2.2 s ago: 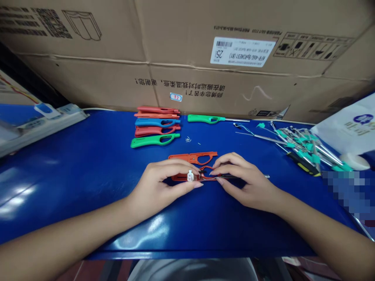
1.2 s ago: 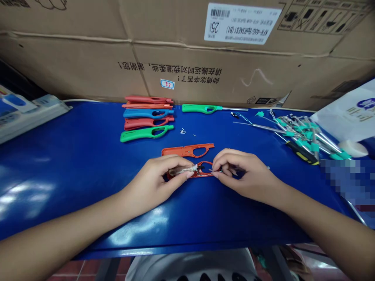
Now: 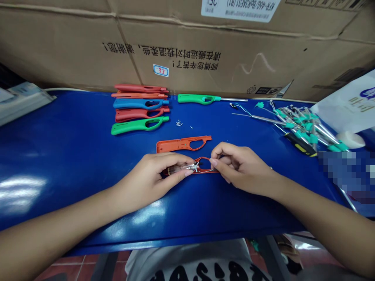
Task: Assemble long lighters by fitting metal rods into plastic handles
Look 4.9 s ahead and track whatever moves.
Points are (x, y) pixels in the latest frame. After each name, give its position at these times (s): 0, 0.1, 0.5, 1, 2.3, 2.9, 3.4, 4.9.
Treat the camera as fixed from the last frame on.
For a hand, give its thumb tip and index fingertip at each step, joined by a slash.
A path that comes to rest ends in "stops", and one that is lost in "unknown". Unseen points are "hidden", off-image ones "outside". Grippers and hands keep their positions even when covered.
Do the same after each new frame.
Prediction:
left hand: (192, 173)/(197, 166) (192, 173)/(197, 167) (192, 173)/(197, 167) (191, 174)/(197, 168) (192, 177)/(200, 170) (193, 178)/(203, 170) (193, 179)/(205, 171) (195, 179)/(206, 173)
right hand: (210, 162)/(216, 166) (211, 163)/(216, 167) (213, 163)/(217, 166) (214, 165)/(218, 169) (208, 175)/(208, 176) stops

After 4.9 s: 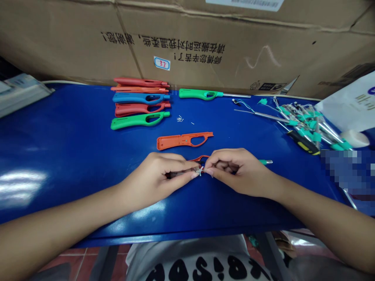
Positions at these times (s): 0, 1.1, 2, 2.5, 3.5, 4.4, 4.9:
left hand: (196, 175)/(207, 170) (197, 174)/(205, 172) (198, 174)/(203, 172) (199, 174)/(205, 171) (198, 174)/(204, 172) (187, 171)/(189, 168) (185, 170)/(188, 167)
right hand: (208, 170)/(208, 174) (206, 170)/(205, 173) (206, 164)/(206, 168) (206, 166)/(206, 170) (206, 168)/(207, 173) (213, 171)/(200, 157) (212, 170)/(199, 156)

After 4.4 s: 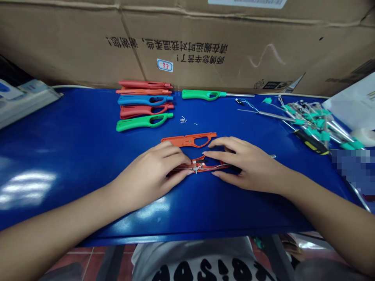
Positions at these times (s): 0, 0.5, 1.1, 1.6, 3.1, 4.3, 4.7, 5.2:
right hand: (217, 171)/(204, 157) (216, 171)/(203, 157) (220, 181)/(201, 165) (218, 184)/(202, 165) (223, 179)/(204, 166) (219, 179)/(205, 168) (218, 174)/(204, 163) (217, 173)/(207, 166)

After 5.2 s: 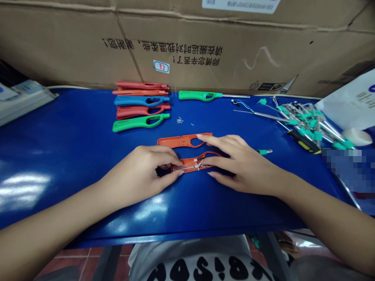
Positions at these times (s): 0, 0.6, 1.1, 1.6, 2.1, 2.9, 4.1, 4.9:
translucent fuel tank with white valve: (185, 168) (186, 170) (187, 170) (187, 170) (190, 170) (192, 171) (191, 170) (175, 164)
left hand: (182, 169)/(186, 170) (185, 174)/(188, 172) (187, 174)/(190, 172) (185, 172)/(188, 171) (187, 172)/(188, 171) (189, 173)/(197, 166) (192, 176)/(203, 167) (180, 165)/(184, 161)
right hand: (212, 173)/(203, 166) (212, 169)/(206, 168) (214, 169)/(205, 165) (214, 172)/(205, 170) (209, 165)/(204, 162) (210, 166)/(208, 168) (209, 164)/(205, 166) (219, 161)/(215, 161)

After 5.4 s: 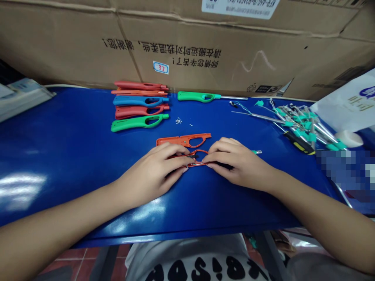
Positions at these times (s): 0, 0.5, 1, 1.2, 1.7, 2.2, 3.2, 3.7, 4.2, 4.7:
right hand: (210, 165)/(203, 165) (209, 166)/(198, 167) (208, 167)/(197, 169) (209, 167)/(197, 168) (209, 165)/(203, 167) (206, 166)/(199, 168) (206, 168)/(198, 171) (206, 171)/(199, 172) (206, 173)/(199, 174) (219, 152)/(202, 147)

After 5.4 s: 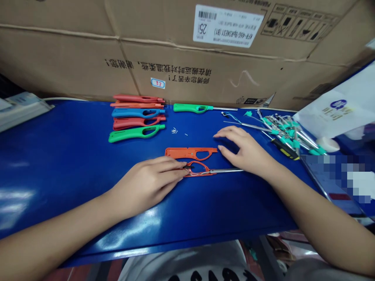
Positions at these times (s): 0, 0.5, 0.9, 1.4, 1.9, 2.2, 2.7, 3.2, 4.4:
small teal plastic trigger: hidden hidden hidden hidden (255, 115) (245, 125) (228, 143) (217, 147) (198, 169)
right hand: (221, 146)/(213, 139) (270, 123)/(268, 120) (262, 125)/(264, 128) (264, 121)/(259, 111) (250, 116)/(247, 115) (219, 147)/(214, 149) (232, 145)/(229, 144) (226, 150)/(223, 149) (206, 171)/(208, 175)

